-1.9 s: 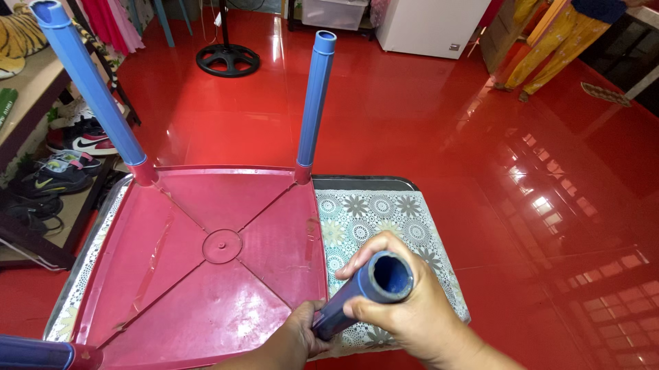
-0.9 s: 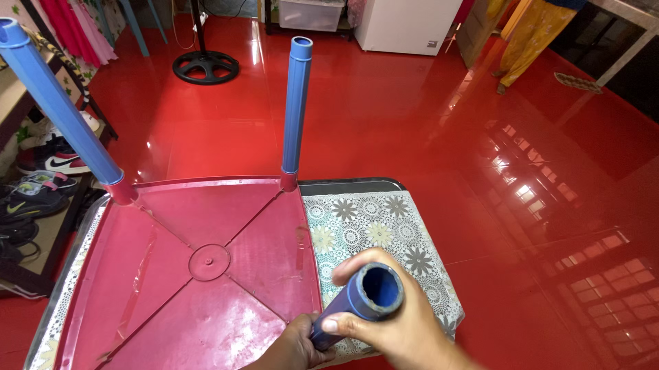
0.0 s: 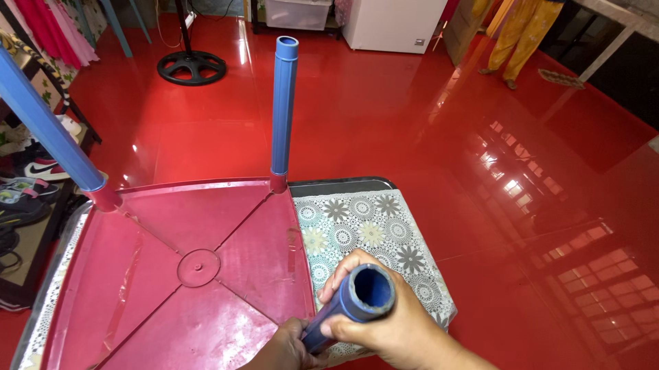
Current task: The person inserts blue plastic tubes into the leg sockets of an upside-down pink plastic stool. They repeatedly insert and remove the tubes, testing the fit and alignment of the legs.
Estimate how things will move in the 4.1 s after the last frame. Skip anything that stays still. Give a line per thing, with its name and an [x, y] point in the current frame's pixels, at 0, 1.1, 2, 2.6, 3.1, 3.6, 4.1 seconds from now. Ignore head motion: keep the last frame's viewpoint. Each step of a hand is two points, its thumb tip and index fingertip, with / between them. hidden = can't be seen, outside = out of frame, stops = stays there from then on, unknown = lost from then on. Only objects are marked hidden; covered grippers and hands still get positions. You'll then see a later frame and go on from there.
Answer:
blue plastic tube leg: [341, 311] [342, 304] [347, 308] [340, 305] [332, 301] [329, 298] [352, 244]
left hand: [306, 319]/[323, 325] [320, 312]/[331, 320] [304, 319]/[310, 329] [311, 314]/[322, 321] [312, 319]/[326, 327] [303, 325]/[309, 333] [304, 299]/[318, 308]
right hand: [323, 334]/[336, 295] [343, 342]/[335, 301] [357, 342]/[341, 282] [324, 326]/[332, 287] [322, 336]/[333, 278] [337, 326]/[336, 279] [373, 236]/[367, 182]

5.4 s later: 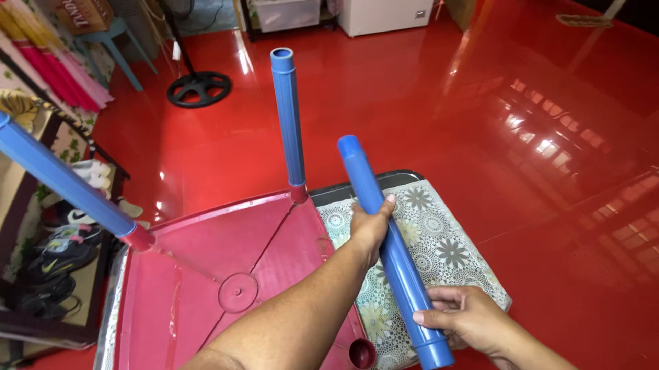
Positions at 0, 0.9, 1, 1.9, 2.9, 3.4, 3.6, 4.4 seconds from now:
blue plastic tube leg: [393, 250] [375, 278] [370, 276] [369, 269] [361, 250] stops
blue plastic tube leg: [290, 120] [290, 120] [290, 120] [290, 120] [290, 120] [292, 119] [296, 114] [303, 116]
left hand: [392, 201]/[365, 203] [378, 349]/[371, 341] [373, 347]/[369, 341] [372, 327]/[360, 320] [291, 217]/[293, 228] [297, 187]/[299, 196] [299, 173]/[304, 182] [307, 153]/[297, 140]
right hand: [417, 312]/[425, 296] [397, 326]/[402, 318] [389, 323]/[396, 314] [393, 313]/[402, 298] [318, 159]/[332, 149] [265, 102]/[292, 89] [271, 105]/[289, 90] [279, 96]/[288, 85]

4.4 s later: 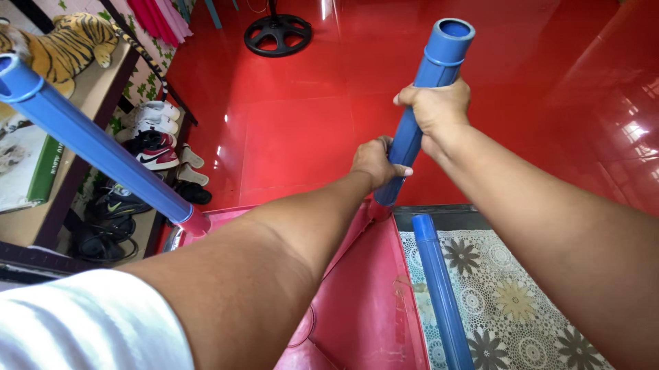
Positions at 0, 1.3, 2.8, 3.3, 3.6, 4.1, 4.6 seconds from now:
blue plastic tube leg: [416, 121] [409, 114] [404, 116] [401, 119] [400, 118] [391, 119] [395, 114]
left hand: [408, 174]/[393, 147] [398, 162]/[386, 140] [405, 148]/[391, 128] [403, 154]/[387, 130] [404, 152]/[388, 131] [394, 154]/[369, 131] [391, 176]/[382, 147]
right hand: [395, 93]/[413, 77] [376, 102]/[410, 84] [371, 88]/[414, 75] [389, 113]/[395, 90] [386, 118]/[390, 88] [361, 112]/[401, 94] [384, 136]/[385, 112]

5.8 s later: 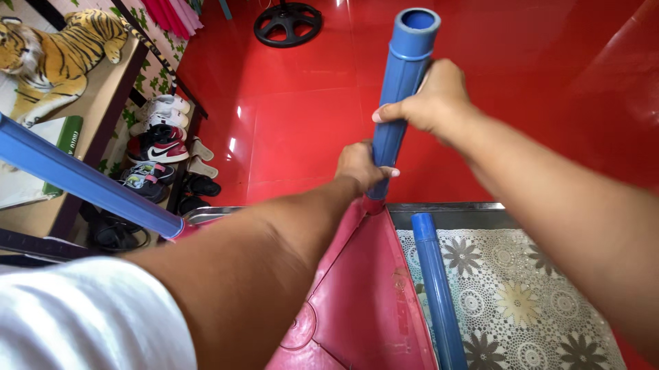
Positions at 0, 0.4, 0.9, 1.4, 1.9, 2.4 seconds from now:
blue plastic tube leg: [394, 113] [393, 117] [390, 114] [388, 107] [388, 104] [443, 44]
left hand: [397, 175]/[378, 154] [395, 177]/[375, 145] [395, 175]/[363, 155] [395, 173]/[369, 153] [393, 169]/[373, 145] [379, 119]/[363, 83]
right hand: [381, 120]/[398, 96] [372, 111]/[404, 91] [405, 126]/[380, 97] [376, 95]/[392, 69] [407, 82]/[385, 36] [502, 44]/outside

